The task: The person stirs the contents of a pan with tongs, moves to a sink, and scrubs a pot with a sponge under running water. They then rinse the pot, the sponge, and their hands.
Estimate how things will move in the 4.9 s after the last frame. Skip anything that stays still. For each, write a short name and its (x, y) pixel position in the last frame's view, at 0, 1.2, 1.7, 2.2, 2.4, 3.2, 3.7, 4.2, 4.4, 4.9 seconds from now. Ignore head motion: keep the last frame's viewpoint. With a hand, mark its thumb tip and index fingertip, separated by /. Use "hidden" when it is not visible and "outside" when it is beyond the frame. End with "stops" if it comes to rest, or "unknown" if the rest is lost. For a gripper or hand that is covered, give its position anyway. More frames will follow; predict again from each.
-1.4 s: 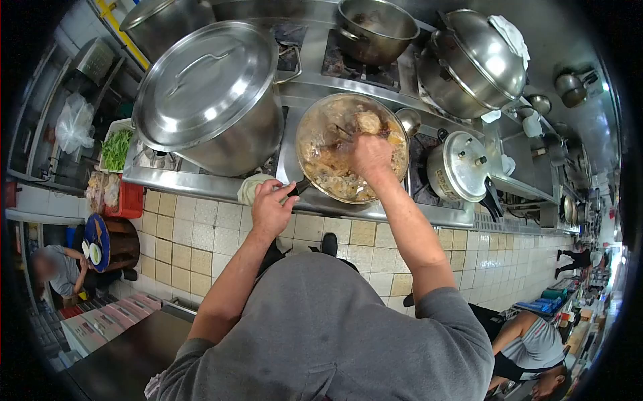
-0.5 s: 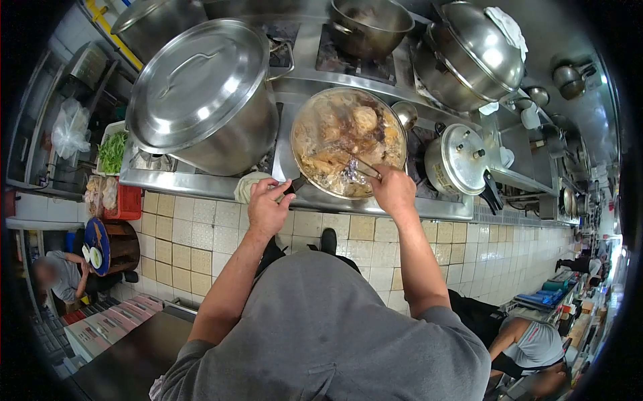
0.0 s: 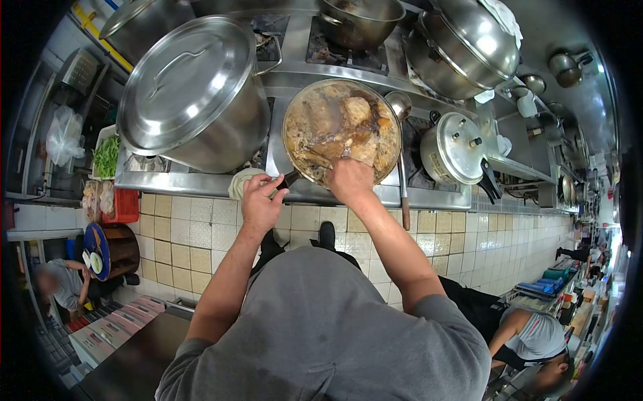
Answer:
metal tongs: (323, 161) (364, 169) (345, 174) (355, 154) (355, 154) (354, 170) (339, 162) (352, 162) (347, 161) (364, 159)
right hand: (335, 169)/(338, 167) (377, 179)/(381, 168) (361, 185)/(359, 174) (367, 170)/(369, 158) (366, 164)/(369, 153) (361, 181)/(367, 173) (345, 179)/(354, 180) (360, 175)/(367, 177) (355, 173)/(362, 174) (366, 171)/(375, 169)

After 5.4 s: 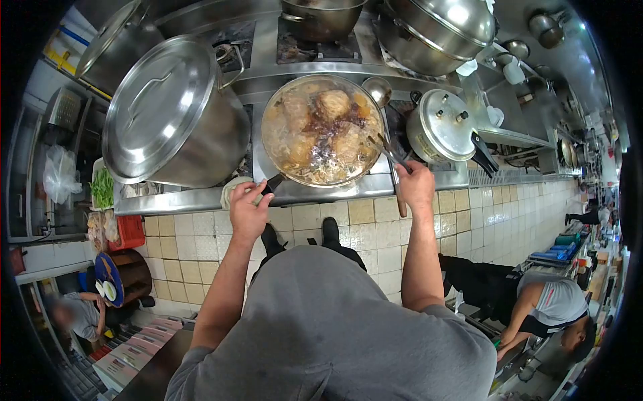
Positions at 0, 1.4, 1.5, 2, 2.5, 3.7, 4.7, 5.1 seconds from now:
metal tongs: (389, 153) (350, 147) (350, 147) (346, 147) (333, 139) (363, 136) (355, 155) (355, 164)
right hand: (398, 163)/(406, 162) (352, 159)/(364, 161) (352, 159)/(363, 161) (352, 160)/(361, 161) (343, 152)/(345, 152) (372, 141)/(377, 143) (362, 170)/(370, 168) (364, 181)/(371, 173)

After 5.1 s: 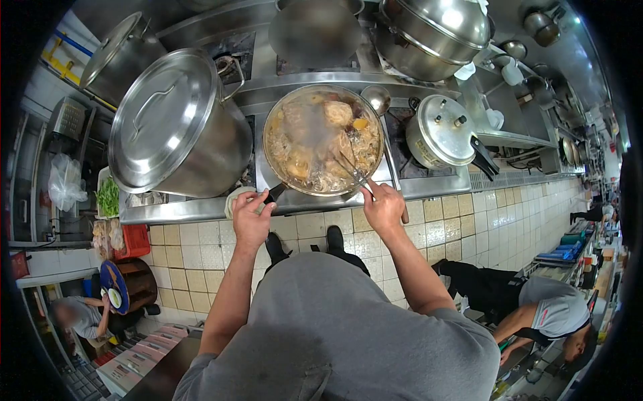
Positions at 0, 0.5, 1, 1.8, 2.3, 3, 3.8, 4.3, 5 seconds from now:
metal tongs: (355, 172) (354, 172) (359, 164) (353, 159) (364, 138) (355, 123) (364, 135) (350, 147) (341, 146)
right hand: (364, 188)/(370, 180) (363, 187)/(368, 179) (366, 178)/(373, 175) (359, 169)/(369, 168) (375, 143)/(383, 147) (367, 122)/(376, 119) (382, 137)/(387, 135) (366, 148)/(367, 147) (357, 145)/(357, 143)

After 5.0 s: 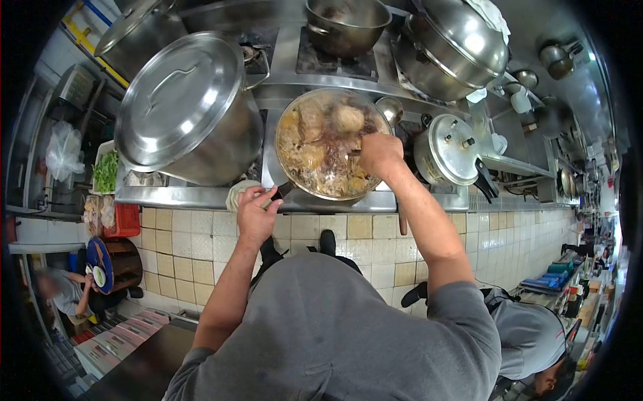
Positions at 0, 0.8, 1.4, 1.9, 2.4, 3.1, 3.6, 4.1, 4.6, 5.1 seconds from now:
metal tongs: (356, 152) (328, 140) (316, 136) (341, 134) (346, 134) (325, 131) (333, 137) (352, 116) (376, 125) (393, 141)
rounded chunk of meat: (350, 118) (350, 118) (350, 118) (350, 118) (350, 118) (350, 118) (350, 118) (352, 120) (359, 124) (365, 128)
right hand: (371, 154)/(371, 152) (337, 150)/(346, 146) (318, 148)/(330, 150) (349, 138)/(353, 144) (353, 146)/(361, 148) (337, 140)/(343, 143) (343, 147)/(350, 146) (358, 126)/(365, 127) (385, 133)/(387, 133) (405, 150)/(405, 151)

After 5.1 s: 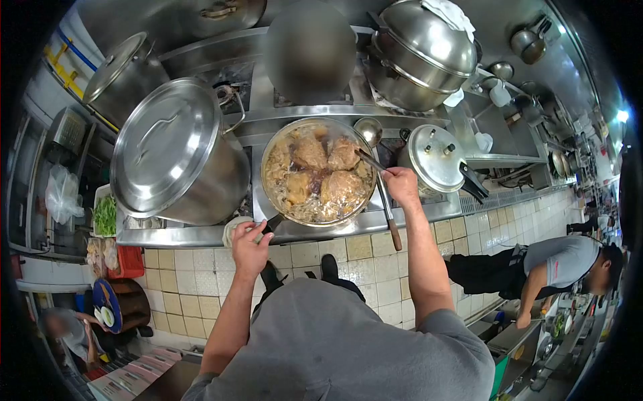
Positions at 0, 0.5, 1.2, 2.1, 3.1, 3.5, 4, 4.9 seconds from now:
metal tongs: (372, 161) (375, 169) (367, 164) (344, 156) (314, 166) (319, 165) (326, 176) (359, 201)
right hand: (384, 169)/(385, 169) (388, 175)/(389, 176) (374, 169)/(381, 172) (360, 161)/(360, 159) (326, 182)/(326, 182) (324, 173)/(330, 174) (328, 179)/(336, 183) (366, 211)/(372, 208)

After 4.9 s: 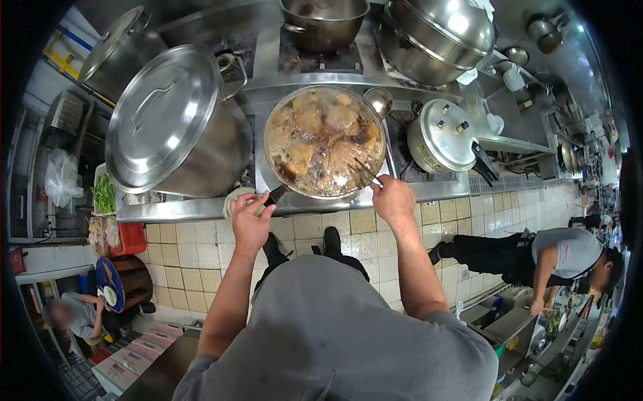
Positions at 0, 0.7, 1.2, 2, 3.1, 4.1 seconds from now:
metal tongs: (368, 173) (365, 169) (375, 166) (356, 160) (377, 190) (422, 309)
pale green cloth: (237, 200) (236, 200) (237, 200) (237, 201) (256, 199) (246, 213)
left hand: (273, 206)/(267, 192) (272, 207)/(266, 191) (273, 206)/(266, 191) (275, 205)/(269, 191) (276, 207)/(271, 194) (245, 245)/(225, 227)
right hand: (375, 184)/(381, 181) (375, 178)/(378, 178) (381, 177)/(389, 175) (369, 168)/(376, 168) (388, 208)/(390, 203) (415, 312)/(413, 317)

